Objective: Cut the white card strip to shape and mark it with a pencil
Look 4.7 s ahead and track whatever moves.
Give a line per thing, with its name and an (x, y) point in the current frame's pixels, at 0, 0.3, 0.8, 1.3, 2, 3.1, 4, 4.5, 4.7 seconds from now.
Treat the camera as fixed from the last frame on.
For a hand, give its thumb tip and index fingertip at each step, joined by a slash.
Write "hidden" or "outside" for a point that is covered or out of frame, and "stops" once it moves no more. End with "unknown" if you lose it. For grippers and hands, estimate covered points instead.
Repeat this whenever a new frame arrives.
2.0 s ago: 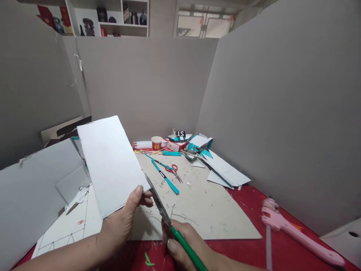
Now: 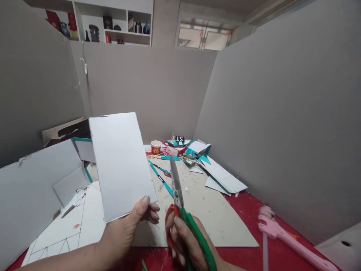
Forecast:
white rectangular card strip: (121, 166) (155, 181) (169, 184) (161, 190) (145, 177) (123, 154) stops
large scissors with green and orange handles: (180, 206) (201, 195) (207, 192) (197, 194) (198, 196) hidden (176, 212) stops
left hand: (145, 197)/(153, 209) (164, 215)/(165, 227) (153, 198)/(163, 199) (165, 217)/(170, 214) (155, 200)/(160, 200) (137, 176)/(140, 173) stops
right hand: (173, 215)/(166, 229) (179, 205)/(177, 204) (184, 198)/(192, 209) (177, 205)/(182, 209) (178, 202)/(179, 208) unknown

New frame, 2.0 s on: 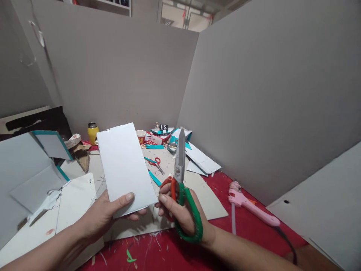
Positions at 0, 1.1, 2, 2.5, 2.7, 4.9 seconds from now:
white rectangular card strip: (125, 170) (95, 148) stops
large scissors with green and orange handles: (179, 183) hidden (157, 202) stops
left hand: (136, 193)/(142, 192) (113, 172)/(118, 167) (114, 171)/(117, 164) (111, 170)/(116, 164) (112, 170)/(116, 166) (111, 170)/(111, 155)

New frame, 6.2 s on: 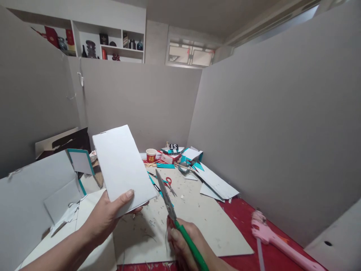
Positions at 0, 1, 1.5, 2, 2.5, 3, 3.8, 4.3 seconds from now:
white rectangular card strip: (123, 170) (158, 233) (152, 242) (159, 232) (142, 250) (142, 243) (140, 197) (134, 190)
large scissors with green and orange handles: hidden (192, 218) (187, 230) (194, 218) (209, 193) (196, 198) (195, 212) (204, 208)
left hand: (134, 191)/(138, 188) (140, 198)/(145, 191) (124, 179)/(126, 192) (139, 198)/(141, 225) (150, 225)/(158, 226) (133, 193)/(142, 197) (150, 209)/(157, 207) (150, 213)/(154, 212)

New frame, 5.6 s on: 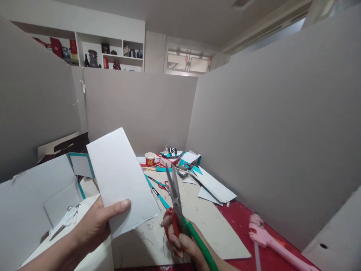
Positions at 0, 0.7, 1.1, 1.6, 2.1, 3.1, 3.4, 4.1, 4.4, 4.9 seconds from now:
white rectangular card strip: (120, 181) (116, 176) (119, 177) (118, 178) (116, 175) (117, 175) stops
left hand: (131, 201)/(137, 187) (130, 196)/(131, 178) (130, 197)/(131, 180) (129, 197)/(132, 182) (128, 194)/(131, 179) (128, 196)/(131, 179) (127, 194)/(132, 178) (129, 195)/(134, 183) (130, 195)/(135, 189) (130, 195)/(135, 184)

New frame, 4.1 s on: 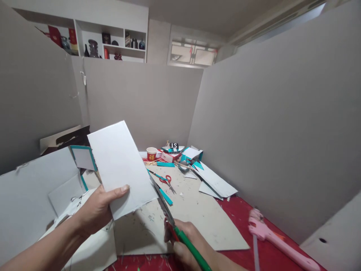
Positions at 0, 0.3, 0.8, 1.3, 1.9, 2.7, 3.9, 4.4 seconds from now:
white rectangular card strip: (121, 169) (122, 169) (121, 170) (121, 170) (125, 173) (127, 177) (130, 181) (132, 185)
left hand: (131, 188)/(137, 176) (133, 188)/(137, 182) (133, 188)/(138, 178) (133, 187)/(138, 184) (135, 190)/(140, 182) (136, 193)/(142, 185) (139, 197)/(145, 187) (141, 201)/(148, 195)
right hand: (174, 247)/(174, 247) (172, 245)/(172, 247) stops

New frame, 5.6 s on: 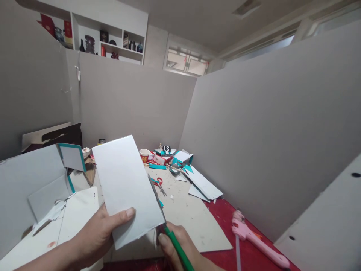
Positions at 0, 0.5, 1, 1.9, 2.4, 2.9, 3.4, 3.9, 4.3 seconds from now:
white rectangular card strip: (126, 190) (128, 194) (127, 195) (125, 187) (137, 204) (138, 227) (136, 230) (146, 199) (139, 194)
large scissors with green and orange handles: (165, 225) (166, 227) (169, 221) (152, 225) (166, 247) stops
left hand: (135, 208)/(142, 203) (135, 211)/(142, 205) (136, 213)/(142, 200) (130, 200)/(131, 193) (140, 214)/(141, 210) (127, 184)/(129, 187) (121, 180)/(118, 190) (138, 205)/(145, 202) (132, 196)/(138, 197)
right hand: (160, 235)/(146, 237) (159, 234)/(148, 236) (164, 223)/(157, 231) (157, 228)/(154, 221) (156, 215)/(153, 218) (152, 237)/(155, 247) (150, 240)/(150, 246) (155, 205)/(155, 214) (146, 189)/(146, 193)

